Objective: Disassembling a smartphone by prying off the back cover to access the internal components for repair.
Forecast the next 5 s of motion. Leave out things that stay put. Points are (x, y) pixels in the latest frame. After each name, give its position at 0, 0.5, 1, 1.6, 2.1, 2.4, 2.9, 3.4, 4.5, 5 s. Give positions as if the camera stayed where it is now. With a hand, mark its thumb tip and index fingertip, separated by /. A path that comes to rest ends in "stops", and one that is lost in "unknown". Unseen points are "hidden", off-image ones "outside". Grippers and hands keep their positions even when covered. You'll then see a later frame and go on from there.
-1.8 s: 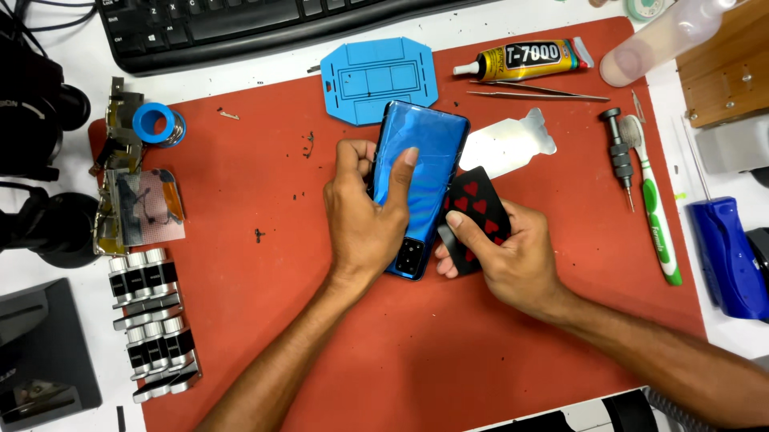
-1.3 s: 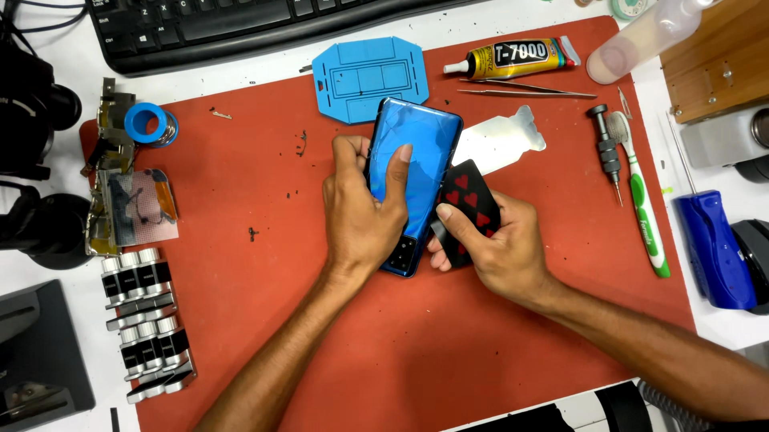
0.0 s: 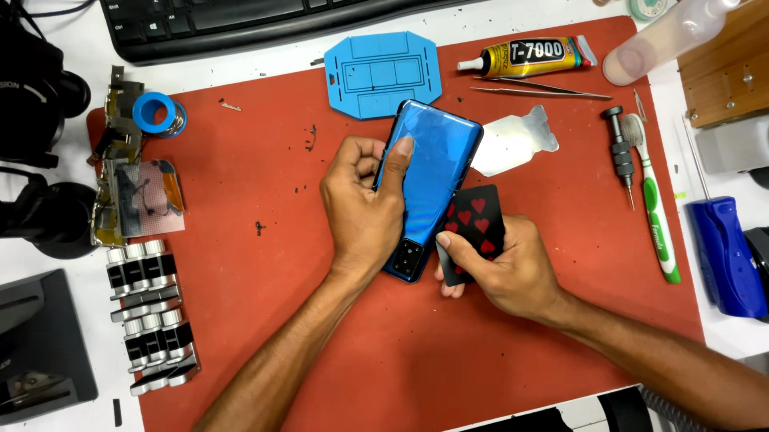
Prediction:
blue smartphone: (422, 188) (424, 190) (420, 196) (419, 198) (418, 204) (422, 202) (429, 205) (426, 200) (426, 205) (423, 199)
black playing card with red hearts: (471, 234) (474, 237) (478, 220) (476, 228) (475, 234) (477, 239) (484, 249) (479, 246) (478, 274) (475, 261)
left hand: (402, 142)/(391, 159) (401, 144)/(392, 163) (404, 157)/(381, 182) (448, 206)/(390, 178) (431, 174)/(385, 150) (417, 156)/(392, 202) (420, 160)/(396, 201) (479, 217)/(394, 194) (474, 205)/(396, 204) (466, 203)/(387, 181)
right hand: (440, 239)/(441, 262) (442, 243)/(448, 272) (440, 224)/(439, 231) (443, 239)/(441, 231) (449, 226)/(453, 243) (453, 228)/(467, 246) (451, 247)/(467, 259) (455, 239)/(451, 248) (443, 261)/(456, 291) (450, 240)/(452, 252)

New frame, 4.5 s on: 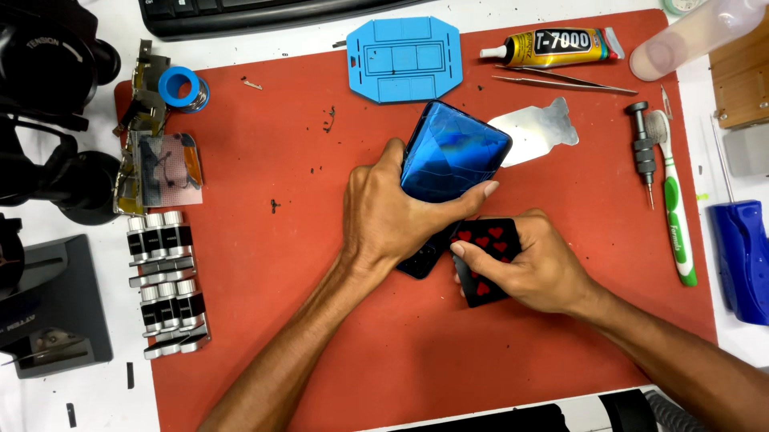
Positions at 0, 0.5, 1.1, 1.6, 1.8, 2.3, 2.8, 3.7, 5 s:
blue smartphone: (440, 188) (437, 183) (436, 185) (423, 178) (423, 177) (421, 173) (430, 178) (427, 182) (417, 169)
black playing card with red hearts: (488, 260) (486, 247) (483, 267) (476, 274) (475, 276) (479, 264) (479, 270) (479, 280) (470, 272)
left hand: (488, 190)/(410, 187) (481, 188)/(402, 164) (480, 187)/(405, 170) (468, 172)/(395, 166) (468, 172)/(395, 164) (465, 170)/(389, 161) (475, 179)/(400, 164) (477, 184)/(400, 169) (464, 169)/(384, 155)
right hand: (454, 245)/(465, 277) (462, 225)/(463, 237) (455, 238)/(452, 240) (445, 245)/(455, 257) (444, 248)/(452, 260) (448, 242)/(445, 241) (448, 250)/(460, 258) (448, 263)/(462, 260) (440, 251)/(444, 259)

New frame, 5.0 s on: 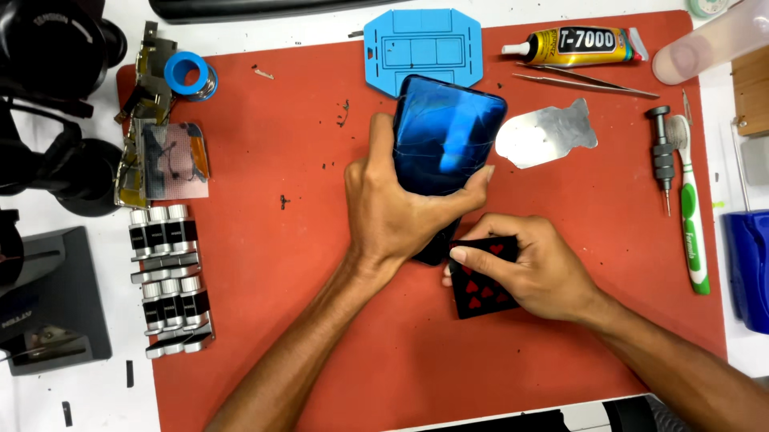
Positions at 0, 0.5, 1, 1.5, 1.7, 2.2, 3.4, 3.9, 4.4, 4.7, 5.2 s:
blue smartphone: (437, 169) (432, 168) (444, 176) (455, 187) (450, 182) (438, 179) (447, 181) (457, 184) (398, 143) (444, 170) (484, 205)
black playing card with red hearts: (485, 276) (488, 272) (490, 279) (511, 254) (501, 263) (485, 285) (493, 279) (520, 237) (514, 242) (520, 228) (557, 206)
left hand: (486, 172)/(403, 154) (482, 165)/(399, 156) (493, 178)/(408, 157) (496, 197)/(413, 153) (495, 182)/(413, 166) (486, 175)/(403, 172) (495, 180)/(412, 174) (456, 166)/(438, 172) (383, 140)/(367, 122) (438, 193)/(424, 139) (444, 261)/(447, 166)
right hand: (455, 253)/(458, 262) (456, 247)/(455, 258) (461, 252)/(463, 259) (487, 222)/(494, 241) (470, 238)/(482, 252) (452, 265)/(473, 277) (458, 255)/(476, 270) (492, 205)/(498, 219) (485, 225)/(483, 225) (507, 201)/(504, 191) (537, 168)/(539, 196)

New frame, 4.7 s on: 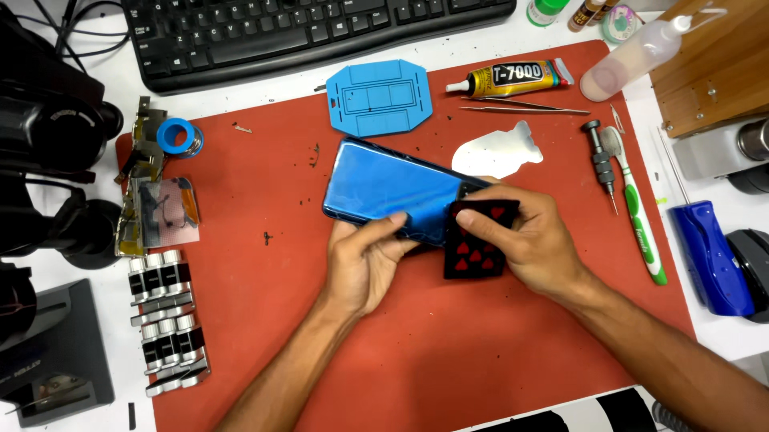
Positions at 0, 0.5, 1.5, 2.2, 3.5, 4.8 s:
blue smartphone: (406, 194) (445, 222) (444, 223) (449, 198) (442, 194) (448, 196)
black playing card with red hearts: (479, 239) (510, 215) (503, 284) (505, 265) (493, 241) (517, 213)
left hand: (402, 215)/(387, 169) (414, 276)/(407, 191) (448, 265)/(410, 203) (457, 254)/(415, 202) (451, 251)/(398, 181) (451, 263)/(404, 188)
right hand: (464, 215)/(461, 207) (487, 184)/(494, 209) (468, 250)/(478, 279) (476, 232)/(490, 263) (475, 200)/(477, 231) (503, 170)/(494, 195)

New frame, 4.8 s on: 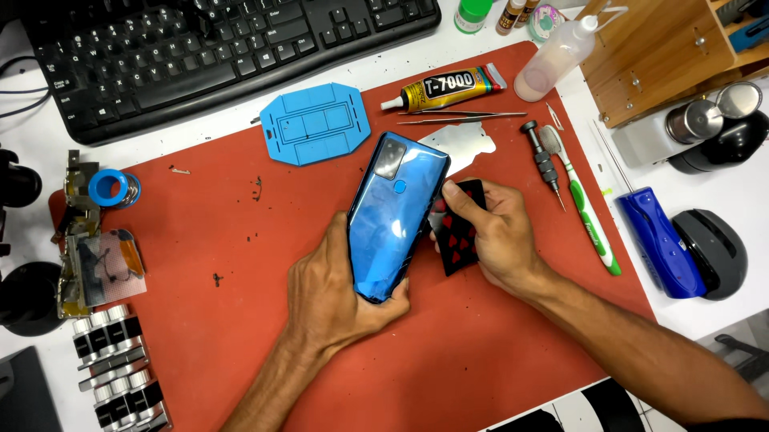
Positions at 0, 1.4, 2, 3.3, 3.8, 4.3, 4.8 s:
blue smartphone: (393, 216) (390, 221) (378, 223) (359, 247) (336, 255) (327, 250) (339, 252)
black playing card with red hearts: (458, 227) (447, 232) (445, 226) (445, 247) (440, 254) (421, 270) (429, 266)
left hand: (404, 283)/(347, 213) (407, 261)/(352, 201) (397, 255)/(340, 199) (384, 275)/(346, 200) (383, 265)/(341, 192) (391, 246)/(333, 195) (404, 242)/(339, 194)
right hand: (439, 185)/(433, 212) (439, 199)/(444, 227) (442, 195)/(437, 220) (428, 211)/(437, 239) (416, 233)/(425, 246) (407, 242)/(416, 273) (415, 235)/(424, 270)

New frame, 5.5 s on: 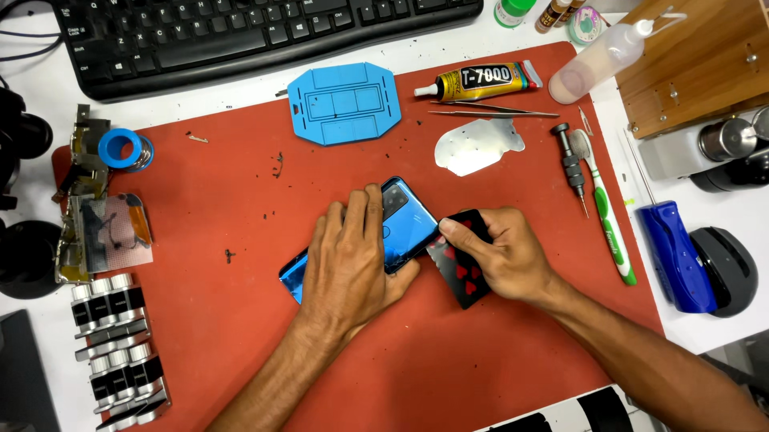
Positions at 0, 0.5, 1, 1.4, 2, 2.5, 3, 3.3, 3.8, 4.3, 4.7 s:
blue smartphone: (359, 246) (354, 254) (348, 254) (342, 254) (335, 243) (341, 248) (337, 254) (335, 252) (340, 254) (350, 249) (350, 249)
black playing card with red hearts: (464, 258) (460, 268) (461, 269) (457, 269) (449, 266) (451, 270) (452, 269) (452, 277) stops
translucent squeeze bottle: (597, 62) (597, 62) (597, 62) (597, 62) (597, 62) (597, 62) (597, 62) (597, 62) (597, 62) (601, 55) (618, 51)
left hand: (414, 255)/(373, 189) (401, 268)/(374, 205) (397, 275)/(373, 206) (408, 264)/(375, 203) (401, 255)/(367, 194) (407, 260)/(376, 202) (404, 266)/(372, 205) (399, 268)/(369, 206) (402, 267)/(376, 196) (446, 214)/(432, 158) (650, 32)/outside
right hand: (443, 223)/(459, 259) (435, 232)/(435, 261) (432, 235)/(444, 267) (430, 242)/(434, 263) (433, 232)/(432, 256) (435, 234)/(429, 255) (424, 237)/(443, 263) (431, 228)/(431, 241) (584, 89)/(650, 65) (578, 76)/(641, 37) (586, 80)/(642, 31)

